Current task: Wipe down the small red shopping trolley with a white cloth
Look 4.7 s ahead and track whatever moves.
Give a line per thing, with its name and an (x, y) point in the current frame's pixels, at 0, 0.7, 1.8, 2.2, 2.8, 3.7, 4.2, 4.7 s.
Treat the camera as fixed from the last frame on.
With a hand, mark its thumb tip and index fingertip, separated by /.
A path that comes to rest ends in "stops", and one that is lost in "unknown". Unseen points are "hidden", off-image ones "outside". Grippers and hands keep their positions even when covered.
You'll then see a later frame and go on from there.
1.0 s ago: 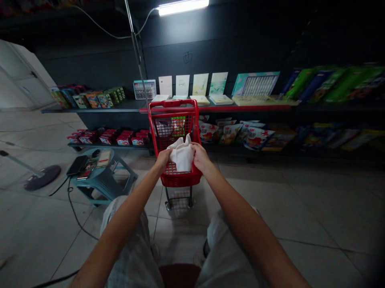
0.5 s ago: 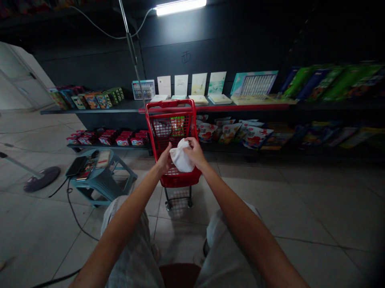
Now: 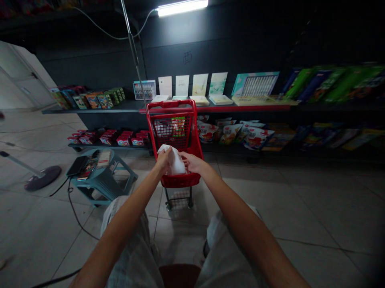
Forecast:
white cloth: (173, 160) (176, 160) (180, 157) (172, 168) (166, 170) (183, 162) (181, 168) (171, 177)
left hand: (172, 146)/(172, 148) (171, 145)/(172, 148) (173, 147)/(173, 151) (165, 152)/(154, 142) (159, 155)/(155, 143) (181, 165)/(181, 152) (177, 169)/(179, 168) (162, 154)/(156, 143)
right hand: (177, 153)/(178, 158) (178, 154)/(178, 154) (185, 151)/(186, 148) (176, 166)/(171, 164) (170, 174)/(165, 176) (180, 151)/(179, 153) (177, 173)/(176, 169) (178, 181)/(174, 181)

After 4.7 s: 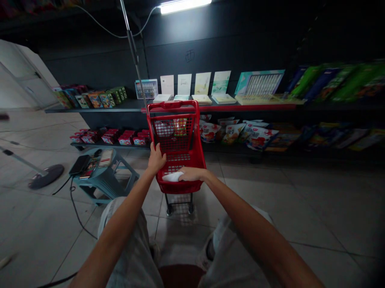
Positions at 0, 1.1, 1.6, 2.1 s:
white cloth: (173, 177) (181, 137) (166, 148) (164, 151)
small red shopping trolley: (176, 148) (180, 162) stops
left hand: (163, 154)/(158, 142) (158, 155)/(150, 144) (157, 155)/(151, 146) (154, 156)/(149, 146)
right hand: (180, 181)/(176, 181) (183, 144)/(182, 135) (164, 156)/(158, 148) (162, 146)/(162, 147)

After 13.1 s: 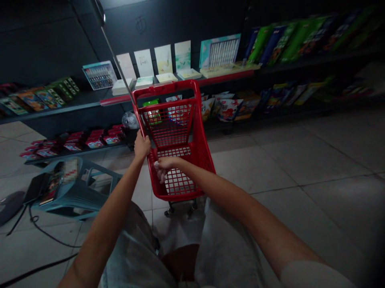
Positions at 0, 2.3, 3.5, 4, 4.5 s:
white cloth: (161, 170) (191, 159) (189, 177) (190, 178) (192, 180)
left hand: (147, 137)/(143, 129) (145, 143)/(145, 136) (147, 143)/(147, 139) (145, 144)/(146, 135) (144, 144)/(145, 133)
right hand: (156, 167)/(157, 172) (193, 175)/(190, 172) (178, 174)/(179, 170) unknown

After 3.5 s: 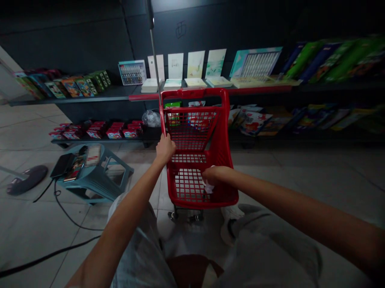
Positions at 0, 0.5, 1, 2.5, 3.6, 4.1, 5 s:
white cloth: (208, 183) (209, 185) (211, 187) (202, 163) (214, 135) (214, 137) (211, 138)
small red shopping trolley: (196, 152) (196, 150) (196, 150) (195, 151) (187, 149) (187, 151) (186, 147)
left hand: (172, 141)/(172, 137) (170, 141)/(171, 133) (169, 141)/(171, 131) (167, 140)/(168, 130) (212, 179)/(211, 168) (214, 209)/(202, 203) (184, 195)/(174, 193)

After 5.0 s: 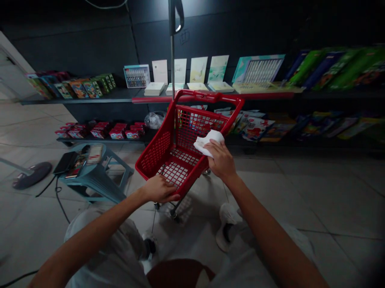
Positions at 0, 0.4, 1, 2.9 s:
white cloth: (208, 142) (216, 140) (194, 154) (201, 158)
small red shopping trolley: (183, 150) (194, 146) (213, 143) (208, 140)
left hand: (178, 197)/(169, 195) (168, 181)/(163, 183) (169, 173)/(171, 164) (184, 156)/(182, 163)
right hand: (210, 155)/(202, 148) (217, 152)/(209, 142) (190, 165)/(182, 155) (193, 167)/(193, 158)

